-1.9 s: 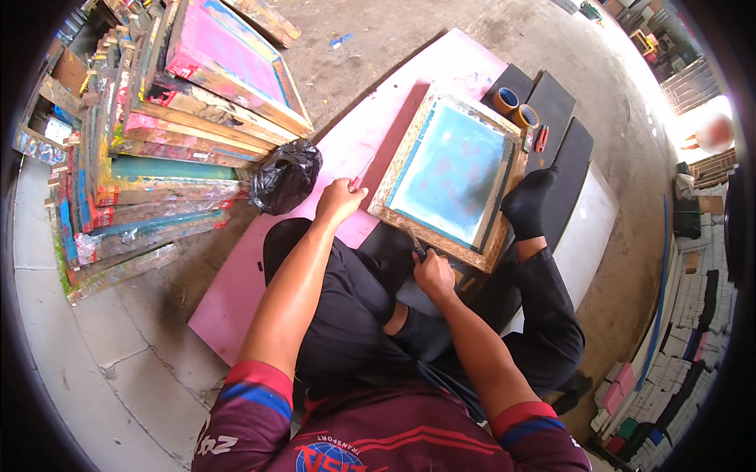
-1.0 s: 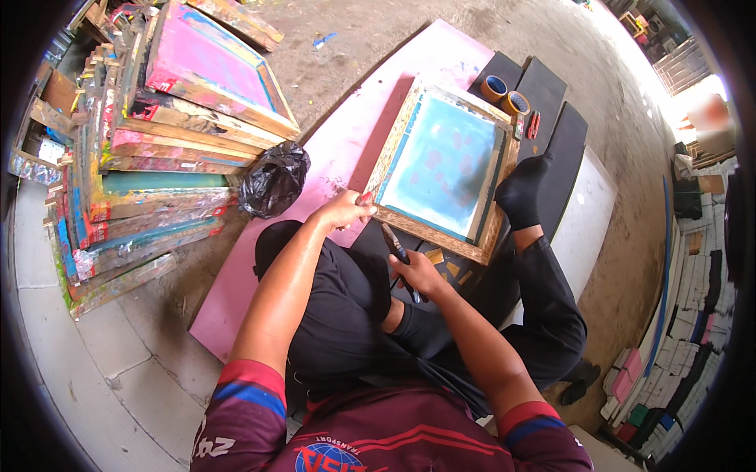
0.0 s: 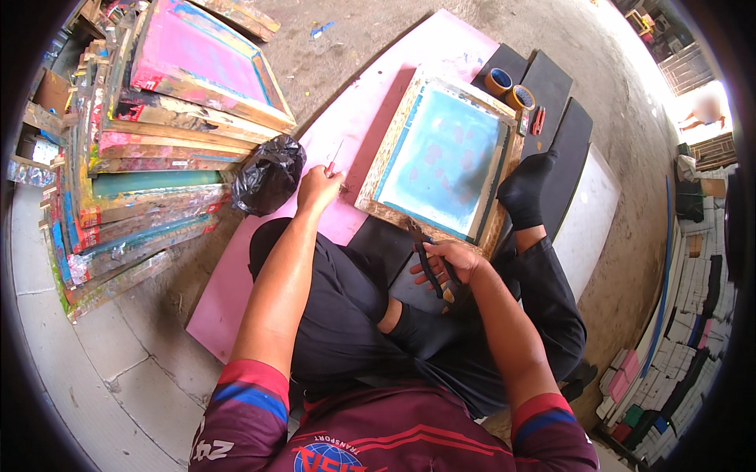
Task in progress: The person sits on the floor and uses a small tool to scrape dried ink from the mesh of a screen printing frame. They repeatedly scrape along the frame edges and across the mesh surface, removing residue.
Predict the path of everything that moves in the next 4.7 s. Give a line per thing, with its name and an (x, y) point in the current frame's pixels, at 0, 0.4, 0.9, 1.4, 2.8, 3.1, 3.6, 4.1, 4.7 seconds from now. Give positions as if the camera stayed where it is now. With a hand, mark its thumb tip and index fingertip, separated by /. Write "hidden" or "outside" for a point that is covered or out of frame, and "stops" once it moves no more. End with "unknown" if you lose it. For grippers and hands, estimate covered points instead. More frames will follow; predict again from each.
red-handled screwdriver: (331, 166) (334, 166) (338, 175) (372, 199) (336, 177) (334, 175) (356, 188) (361, 183) (365, 184)
dark-handled pliers: (425, 250) (429, 248) (419, 248) (401, 249) (422, 249) (416, 245) (418, 249) (420, 242) (429, 257)
left hand: (342, 174)/(328, 179) (346, 174)/(331, 179) (351, 181)/(340, 188) (380, 213)/(375, 214) (341, 187)/(329, 185) (341, 184)/(329, 184) (363, 199)/(353, 203) (365, 194)/(356, 197) (370, 195)/(356, 196)
right hand: (425, 242)/(414, 253) (417, 249)/(426, 262) (410, 250)/(424, 255) (389, 254)/(399, 265) (409, 248)/(418, 263) (407, 246)/(420, 253) (406, 247)/(412, 263) (407, 236)/(417, 254) (416, 266)/(420, 263)

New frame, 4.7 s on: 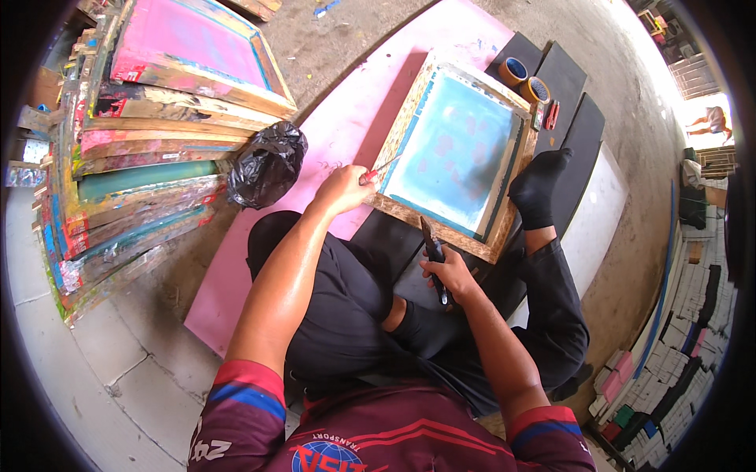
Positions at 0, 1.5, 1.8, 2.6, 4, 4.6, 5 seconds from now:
red-handled screwdriver: (371, 175) (360, 176) (349, 167) (364, 173) (348, 161) (346, 165) (340, 161)
dark-handled pliers: (435, 253) (424, 242) (423, 238) (428, 239) (413, 250) (421, 237) (420, 238)
left hand: (376, 186)/(361, 187) (365, 184)/(354, 181) (356, 177)/(347, 175) (365, 182)/(356, 184) (356, 168)/(345, 174) (349, 173)/(337, 171) (353, 171)/(339, 172)
right hand: (422, 262)/(426, 258) (419, 244)/(430, 247) (416, 241)/(427, 242) (418, 241)/(433, 246) (406, 247)/(403, 256) (410, 239)/(427, 245) (412, 242)/(427, 243)

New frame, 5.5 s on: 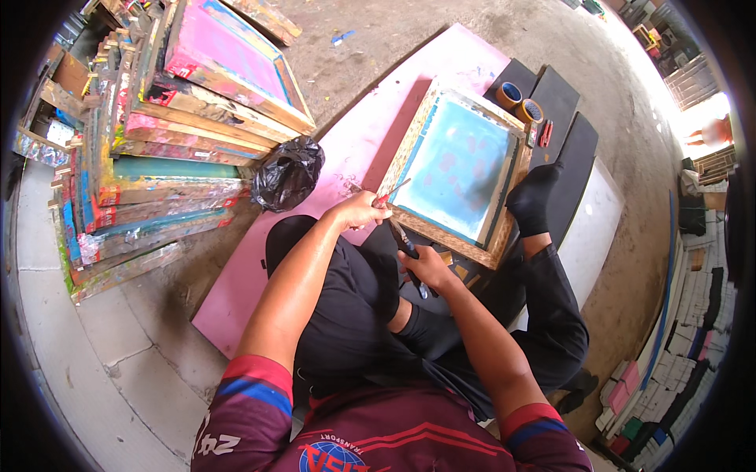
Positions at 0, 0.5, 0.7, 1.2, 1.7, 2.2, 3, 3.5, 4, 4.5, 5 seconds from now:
red-handled screwdriver: (382, 201) (353, 178) (351, 178) (356, 180) (383, 200) (362, 180) (357, 181) (382, 204) (378, 198) (351, 176) (353, 175)
dark-handled pliers: (409, 250) (424, 249) (427, 249) (419, 248) (409, 248) (426, 249) (421, 247) (403, 248) (402, 243) (393, 237) (419, 252)
left hand: (390, 210)/(383, 216) (358, 187)/(347, 186) (352, 189)/(342, 188) (366, 190)/(354, 189) (392, 212)/(387, 215) (367, 191)/(359, 191) (364, 190)/(350, 189) (390, 213)/(381, 220) (388, 206)/(383, 210) (363, 182)/(361, 191) (366, 178)/(362, 189)
right hand: (399, 252)/(406, 261) (418, 246)/(415, 255) (418, 245)/(416, 257) (412, 250)/(424, 255) (399, 251)/(408, 262) (420, 243)/(417, 256) (413, 247)/(423, 257) (398, 253)/(411, 258) (392, 246)/(402, 263) (382, 238)/(388, 251) (409, 250)/(418, 268)

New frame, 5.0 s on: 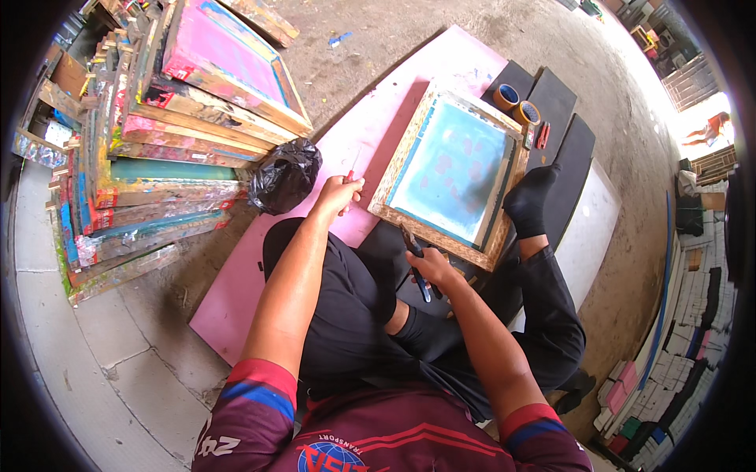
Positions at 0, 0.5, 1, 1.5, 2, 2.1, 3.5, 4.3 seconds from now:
red-handled screwdriver: (350, 177) (357, 179) (368, 189) (376, 198) (375, 194) (377, 194) (359, 176) (342, 167)
dark-handled pliers: (416, 254) (422, 245) (422, 250) (414, 253) (418, 250) (418, 248) (392, 228) (378, 216)
left hand: (363, 180)/(359, 191) (368, 181)/(362, 193) (382, 199)/(376, 202) (386, 208)/(380, 212) (384, 204)/(379, 209) (385, 204)/(379, 209) (371, 181)/(378, 187) (355, 174)/(359, 177)
right hand: (406, 252)/(415, 270) (412, 249)/(427, 253) (411, 251)/(423, 256) (402, 254)/(410, 268) (406, 251)/(419, 264) (407, 249)/(421, 260) (391, 233)/(378, 235) (375, 220)/(368, 223)

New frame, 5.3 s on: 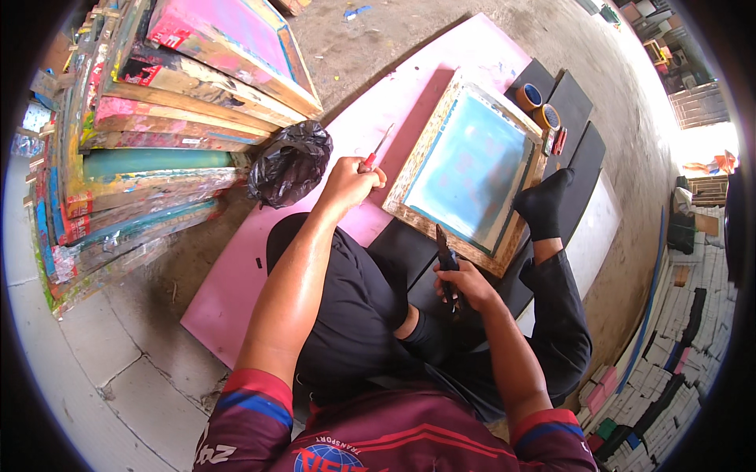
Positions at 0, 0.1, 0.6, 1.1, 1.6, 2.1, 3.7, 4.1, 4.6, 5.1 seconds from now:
red-handled screwdriver: (370, 160) (374, 162) (378, 171) (382, 175) (398, 198) (383, 190) (362, 174) (390, 195) (381, 181) (361, 173)
dark-handled pliers: (446, 260) (444, 260) (433, 257) (430, 252) (418, 251) (425, 256) (424, 246) (415, 249) (422, 253) (420, 247)
left hand: (377, 178)/(379, 183) (382, 178)/(382, 183) (385, 183)/(379, 189) (387, 186)/(378, 190) (408, 212)/(401, 212) (387, 201)/(375, 201) (373, 187)/(359, 185) (400, 210)/(392, 213) (385, 195)/(376, 201) (368, 183)/(352, 181)
right hand: (440, 273)/(436, 271) (437, 271)/(434, 270) (423, 264)/(426, 266) (425, 256)/(434, 259) (410, 259)/(415, 266) (421, 258)/(415, 266) (417, 253)/(428, 257) (404, 254)/(406, 263) (416, 249)/(409, 259) (413, 250)/(422, 260)

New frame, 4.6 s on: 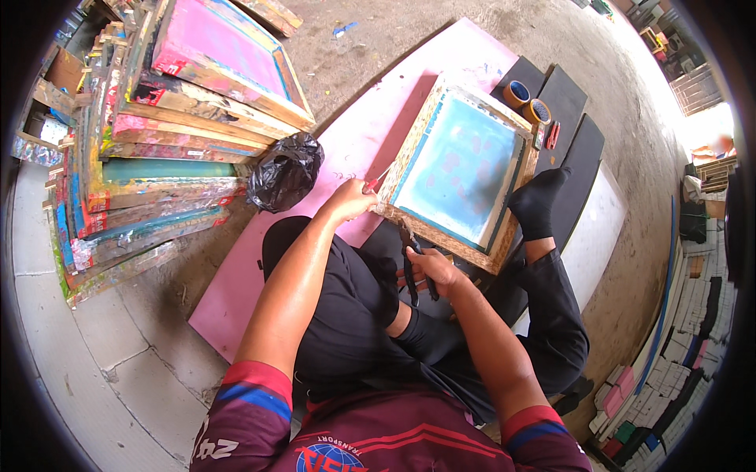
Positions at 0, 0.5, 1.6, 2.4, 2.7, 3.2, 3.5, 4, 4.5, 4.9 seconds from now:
red-handled screwdriver: (371, 185) (354, 180) (346, 170) (348, 161) (348, 176) (360, 176) (360, 177) (363, 176) (362, 179) (361, 187)
dark-handled pliers: (415, 253) (414, 248) (379, 220) (369, 216) (390, 226) (422, 250) (422, 248) (423, 249) (414, 249) (413, 247)
left hand: (375, 198)/(367, 204) (360, 188)/(346, 188) (361, 173)/(360, 186) (354, 156)/(351, 183) (363, 178)/(349, 191) (370, 185)/(353, 192) (370, 185)/(354, 193) (373, 184)/(355, 192) (372, 185)/(356, 192) (373, 194)/(356, 194)
right hand: (407, 248)/(403, 260) (407, 251)/(418, 261) (372, 221)/(369, 224) (368, 208)/(353, 221) (387, 223)/(377, 226) (422, 249)/(412, 255) (420, 243)/(409, 253) (413, 245)/(415, 263) (406, 251)/(416, 260) (406, 248)/(418, 256)

